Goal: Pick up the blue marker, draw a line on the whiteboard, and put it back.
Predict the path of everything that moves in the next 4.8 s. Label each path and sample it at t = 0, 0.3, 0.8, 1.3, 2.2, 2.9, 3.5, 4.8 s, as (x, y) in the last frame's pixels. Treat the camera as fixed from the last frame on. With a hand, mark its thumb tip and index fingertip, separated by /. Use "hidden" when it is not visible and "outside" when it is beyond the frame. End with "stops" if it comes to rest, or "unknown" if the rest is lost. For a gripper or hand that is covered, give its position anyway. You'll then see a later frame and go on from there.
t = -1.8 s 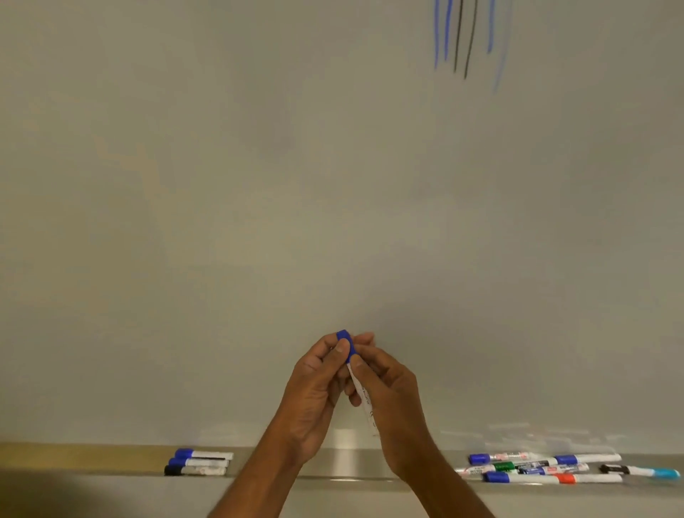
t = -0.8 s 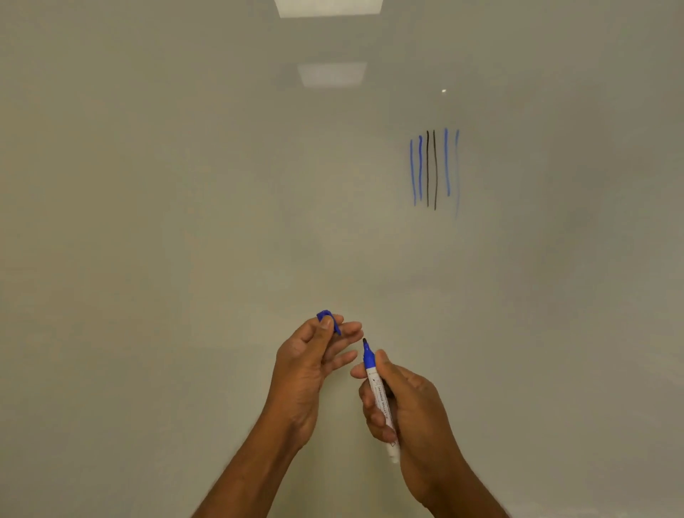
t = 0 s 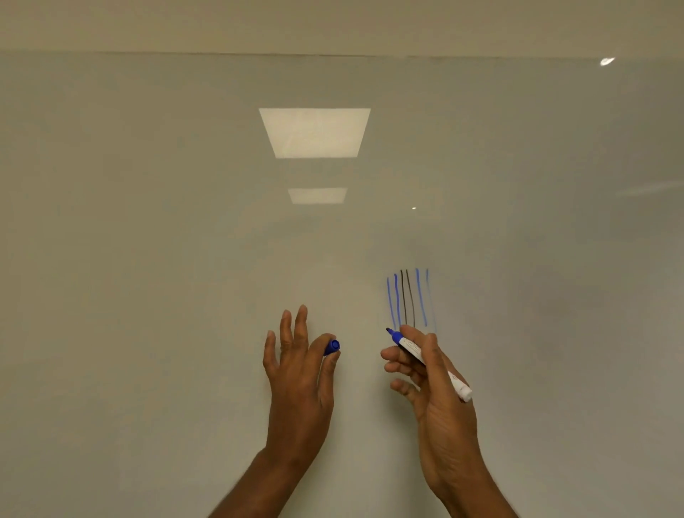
blue marker with printed barrel: (427, 363) (420, 342) (403, 309) (409, 368) (402, 364) (395, 417) (353, 444) outside
blue marker cap: (331, 347) (345, 332) (353, 329) (353, 330) (352, 329) (313, 352) (313, 399) outside
left hand: (333, 353)/(337, 342) (343, 337)/(344, 318) (349, 334)/(348, 314) (350, 335)/(346, 311) (348, 335)/(344, 313) (308, 353)/(325, 344) (305, 393)/(320, 376) outside
right hand: (432, 346)/(401, 332) (406, 328)/(402, 324) (386, 304)/(390, 283) (388, 389)/(391, 351) (394, 354)/(399, 338) (392, 430)/(374, 389) (355, 444)/(331, 424) outside

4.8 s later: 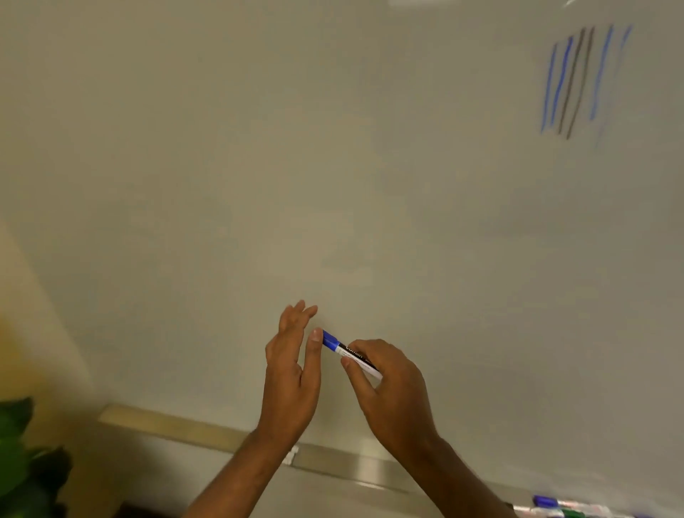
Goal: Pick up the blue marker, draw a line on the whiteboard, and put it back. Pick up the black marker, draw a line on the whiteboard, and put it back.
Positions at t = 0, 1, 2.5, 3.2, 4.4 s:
blue marker with printed barrel: (356, 358) outside hidden hidden hidden
blue marker cap: (330, 341) outside hidden hidden hidden
left hand: (318, 332)/(319, 307) outside/(202, 511) outside (316, 502)/(298, 468) (477, 508)/(453, 469)
right hand: (346, 358)/(345, 352) outside outside (334, 515)/(344, 484) (518, 514)/(522, 495)

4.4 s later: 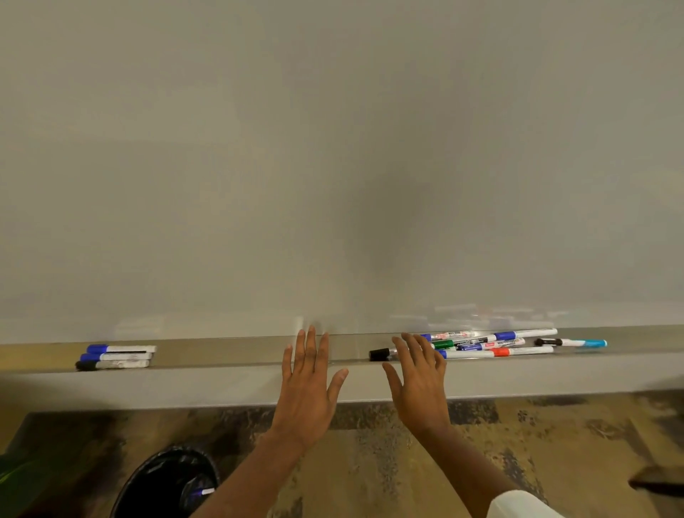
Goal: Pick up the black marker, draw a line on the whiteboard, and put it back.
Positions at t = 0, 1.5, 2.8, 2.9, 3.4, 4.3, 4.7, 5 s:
black marker: (402, 354) (329, 308) (250, 213) (244, 169) outside hidden outside hidden
black marker cap: (379, 355) (315, 291) outside outside outside outside outside outside
left hand: (343, 369)/(325, 334) (305, 292)/(317, 280) outside outside unknown
right hand: (387, 362)/(396, 342) (328, 307)/(324, 288) (156, 114)/(140, 122) (137, 36)/outside unknown

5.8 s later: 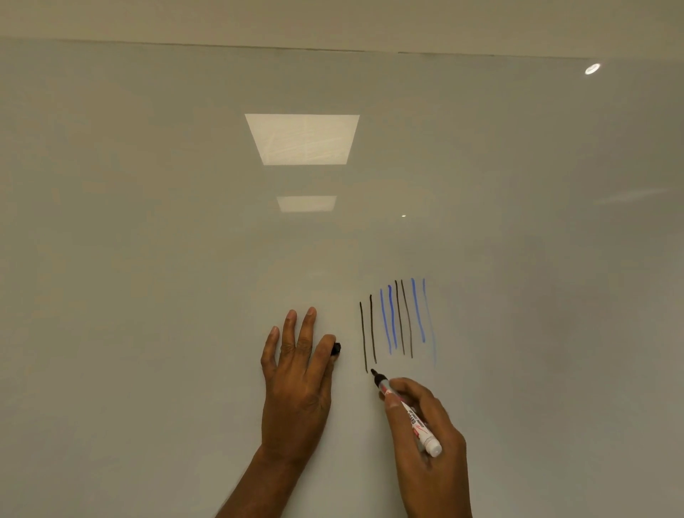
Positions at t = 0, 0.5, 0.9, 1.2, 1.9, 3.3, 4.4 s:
black marker: (406, 413) (403, 441) (368, 477) (356, 468) outside outside outside
black marker cap: (336, 349) (300, 368) (297, 396) (312, 424) (255, 507) outside outside
left hand: (331, 353)/(328, 337) (310, 379)/(312, 356) (290, 395)/(305, 371) (301, 418)/(319, 394) (240, 500)/(263, 465) outside outside
right hand: (377, 408)/(386, 390) (382, 442)/(382, 411) (370, 474)/(345, 429) (358, 473)/(337, 442) outside outside outside

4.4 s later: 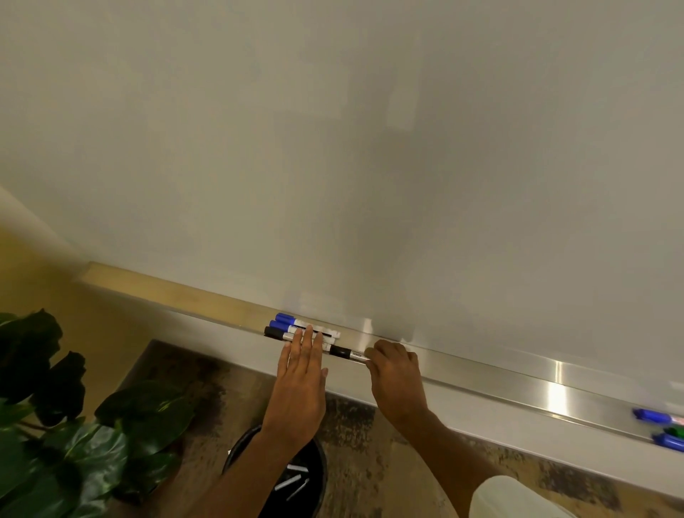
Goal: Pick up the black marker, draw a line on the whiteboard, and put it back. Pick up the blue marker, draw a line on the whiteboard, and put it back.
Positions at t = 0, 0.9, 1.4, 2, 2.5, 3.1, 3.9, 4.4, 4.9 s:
blue marker with plain white barrel: (675, 443) (675, 443) (675, 443) (675, 443) (674, 443) (645, 435) outside outside outside
blue marker cap: (669, 441) (669, 441) (669, 441) (669, 441) (667, 440) (642, 433) outside outside hidden
left hand: (324, 363)/(316, 328) (441, 388)/(413, 337) (579, 431)/(534, 367) (672, 449)/(621, 384) outside/(645, 390) (676, 445)/(631, 388) outside outside unknown
right hand: (371, 368)/(369, 359) (454, 387)/(459, 362) (611, 431)/(607, 405) (680, 485)/outside (670, 468)/(672, 438) (645, 448)/(647, 430) outside outside unknown

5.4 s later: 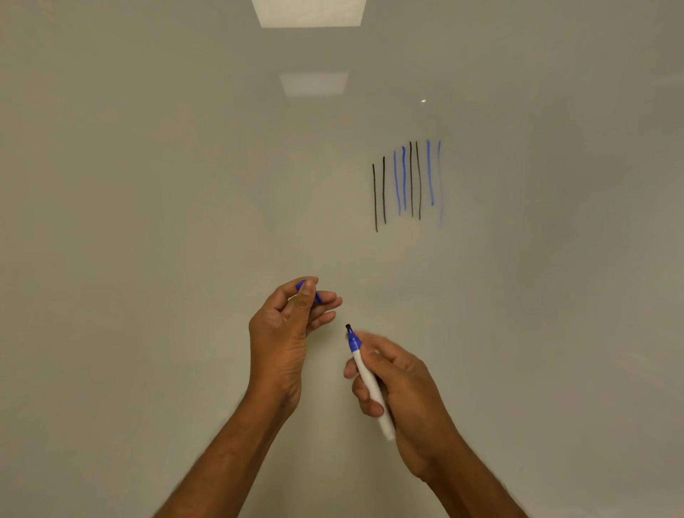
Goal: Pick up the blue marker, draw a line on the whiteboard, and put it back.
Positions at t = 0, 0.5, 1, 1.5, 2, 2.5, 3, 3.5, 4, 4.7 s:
blue marker with plain white barrel: (370, 383) (400, 285) (407, 230) (388, 203) (381, 224) (379, 210) (377, 257) (387, 282) (352, 320) (337, 342)
blue marker cap: (308, 290) (308, 236) (323, 214) (329, 210) (324, 205) (325, 204) (325, 205) (319, 220) (288, 264) (302, 312)
left hand: (309, 284)/(316, 281) (319, 237)/(314, 226) (319, 217)/(321, 195) (322, 211)/(321, 187) (323, 206)/(316, 182) (323, 206)/(316, 183) (322, 209)/(316, 183) (323, 227)/(313, 202) (282, 261)/(299, 251) (302, 310)/(312, 296)
right hand: (361, 346)/(346, 337) (392, 275)/(382, 244) (396, 206)/(381, 206) (373, 194)/(379, 173) (371, 219)/(381, 195) (367, 204)/(373, 182) (371, 248)/(381, 228) (368, 288)/(371, 262) (345, 316)/(334, 293) (338, 336)/(322, 321)

